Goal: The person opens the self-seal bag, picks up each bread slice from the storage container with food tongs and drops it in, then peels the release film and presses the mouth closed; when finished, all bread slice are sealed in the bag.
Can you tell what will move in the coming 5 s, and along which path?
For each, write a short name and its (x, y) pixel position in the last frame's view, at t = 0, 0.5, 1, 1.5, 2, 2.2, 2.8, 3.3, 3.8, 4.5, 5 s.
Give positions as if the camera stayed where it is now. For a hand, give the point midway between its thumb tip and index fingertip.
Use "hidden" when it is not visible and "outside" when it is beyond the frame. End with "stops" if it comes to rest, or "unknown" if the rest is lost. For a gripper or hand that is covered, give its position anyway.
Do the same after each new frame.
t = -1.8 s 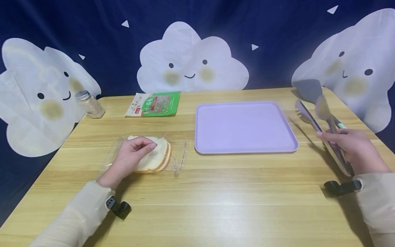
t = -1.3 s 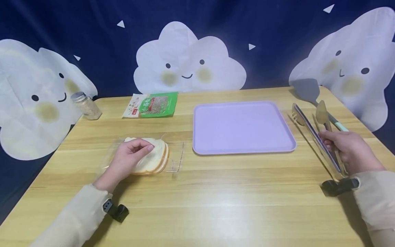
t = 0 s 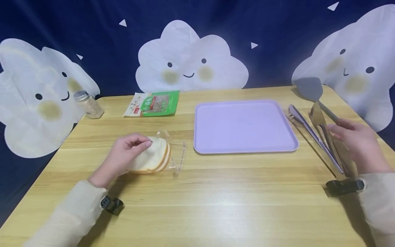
clear self-seal bag with bread slices: (149, 155) (149, 155) (149, 155) (150, 157) (149, 156) (149, 153) (156, 152) (161, 152) stops
thin release film strip: (182, 156) (182, 156) (182, 156) (182, 156) (178, 156) (176, 151) (182, 151) (187, 152) (190, 154) stops
left hand: (148, 143) (150, 122) (172, 133) (176, 144) (170, 138) (165, 132) (172, 127) (178, 131) (179, 133) (178, 136) (179, 136)

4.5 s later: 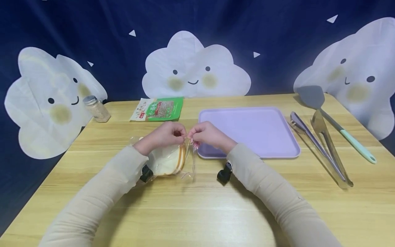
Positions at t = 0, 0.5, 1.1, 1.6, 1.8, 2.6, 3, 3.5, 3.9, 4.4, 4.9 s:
left hand: (181, 140) (182, 141) (184, 144) (185, 147) (185, 147) (186, 147) (185, 146) (184, 147) (182, 145) (181, 144) (182, 142)
right hand: (189, 140) (188, 138) (189, 146) (195, 149) (196, 147) (192, 151) (193, 151) (194, 150) (200, 151) (206, 153) (214, 158)

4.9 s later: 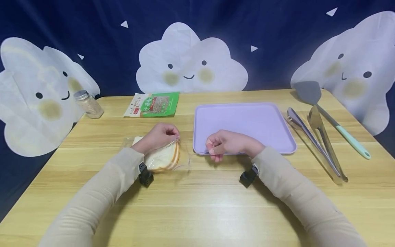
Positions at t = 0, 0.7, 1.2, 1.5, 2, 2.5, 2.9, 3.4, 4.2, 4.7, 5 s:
clear self-seal bag with bread slices: (160, 155) (160, 155) (161, 154) (161, 153) (161, 153) (161, 153) (161, 153) (161, 153) (154, 144) (151, 132) (159, 123)
thin release film strip: (190, 157) (195, 163) (204, 162) (212, 153) (225, 140) (225, 154) (233, 165) (241, 167) (232, 170) stops
left hand: (177, 138) (178, 138) (177, 137) (176, 134) (177, 134) (177, 134) (176, 134) (176, 134) (166, 120) (149, 99) (150, 94)
right hand: (210, 154) (220, 163) (228, 160) (235, 153) (248, 136) (250, 144) (265, 155) (273, 161) (263, 147) (251, 148) (242, 147)

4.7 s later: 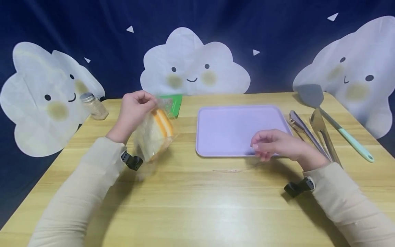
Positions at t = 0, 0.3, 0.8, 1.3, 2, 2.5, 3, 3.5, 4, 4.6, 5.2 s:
clear self-seal bag with bread slices: (155, 134) (163, 125) (171, 121) (175, 123) (186, 119) (192, 115) (199, 117) (197, 115) (200, 116) (207, 120) (206, 117)
left hand: (154, 101) (154, 96) (159, 90) (163, 88) (150, 89) (151, 87) (166, 86) (159, 85) (159, 85) (176, 85) (169, 83)
right hand: (254, 149) (244, 149) (214, 126) (204, 116) (211, 106) (231, 93) (226, 88) (234, 88) (240, 86) (225, 89) (237, 83)

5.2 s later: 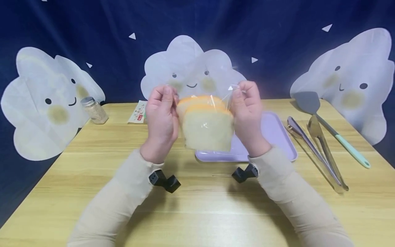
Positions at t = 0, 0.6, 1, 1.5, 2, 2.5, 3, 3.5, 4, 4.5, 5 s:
clear self-seal bag with bread slices: (206, 121) (203, 121) (209, 124) (203, 120) (198, 125) (197, 122) (206, 128) (196, 123) (196, 122) (198, 123) (198, 125)
left hand: (171, 88) (158, 89) (177, 89) (164, 87) (166, 87) (160, 84) (178, 96) (159, 85) (152, 82) (157, 86) (164, 92)
right hand: (236, 89) (248, 89) (240, 92) (251, 93) (243, 89) (237, 106) (239, 99) (224, 108) (206, 129) (212, 128) (214, 129)

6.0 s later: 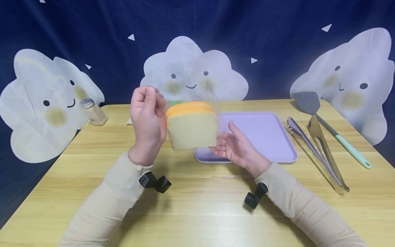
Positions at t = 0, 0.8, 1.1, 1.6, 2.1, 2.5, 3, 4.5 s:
left hand: (150, 90) (155, 92) (155, 92) (161, 96) (156, 94) (152, 93) (155, 95) (166, 96)
right hand: (222, 128) (208, 143) (209, 143) (207, 150) (211, 159) (212, 156) (213, 157) (224, 107)

